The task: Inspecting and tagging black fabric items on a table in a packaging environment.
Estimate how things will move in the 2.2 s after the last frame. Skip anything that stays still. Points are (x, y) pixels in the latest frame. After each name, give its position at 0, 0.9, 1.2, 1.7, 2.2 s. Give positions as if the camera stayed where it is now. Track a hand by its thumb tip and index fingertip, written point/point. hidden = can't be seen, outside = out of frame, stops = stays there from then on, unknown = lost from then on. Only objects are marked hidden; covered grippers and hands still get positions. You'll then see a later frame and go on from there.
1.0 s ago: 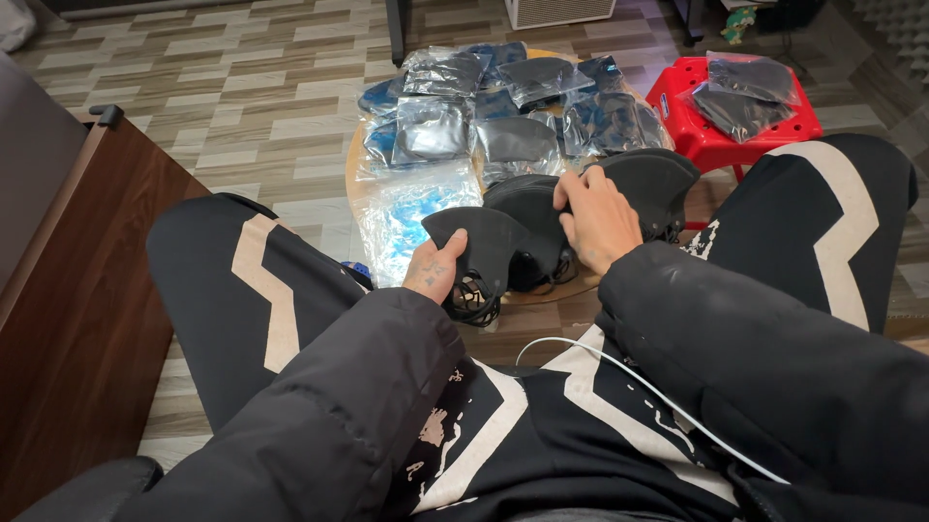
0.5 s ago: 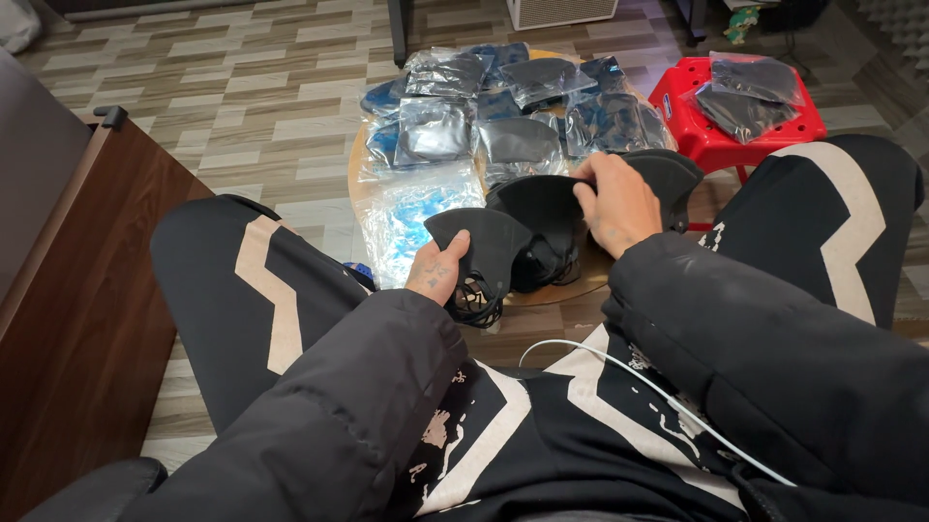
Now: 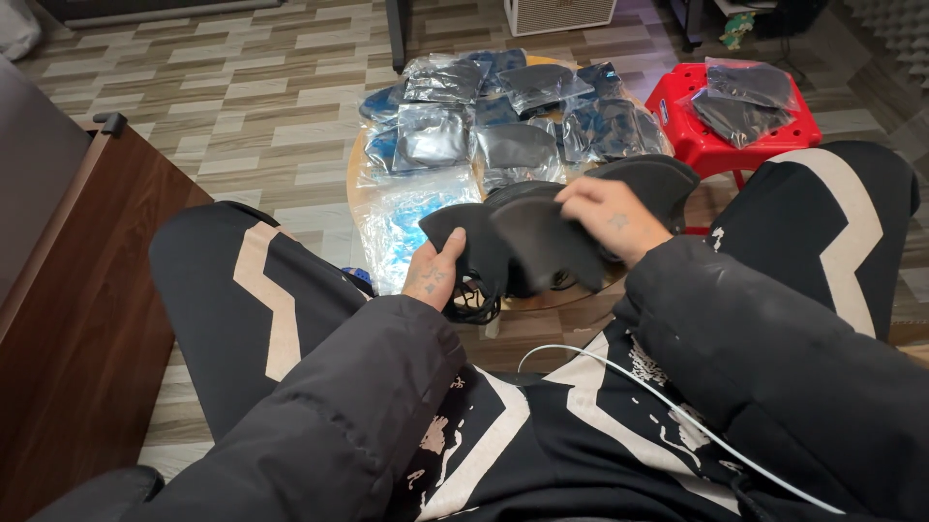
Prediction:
stack of black fabric masks: (472, 249) (491, 262) (502, 249) (503, 253) (487, 256)
black fabric mask: (544, 239) (507, 250) (508, 240) (507, 242) (493, 246)
left hand: (465, 231)/(451, 234) (487, 210)/(483, 236) (444, 195)/(472, 188) (447, 198)/(472, 191) (483, 224)/(473, 240)
right hand: (566, 207)/(556, 203) (529, 224)/(531, 222) (534, 214)/(526, 233) (527, 212)/(519, 235) (533, 215)/(531, 226)

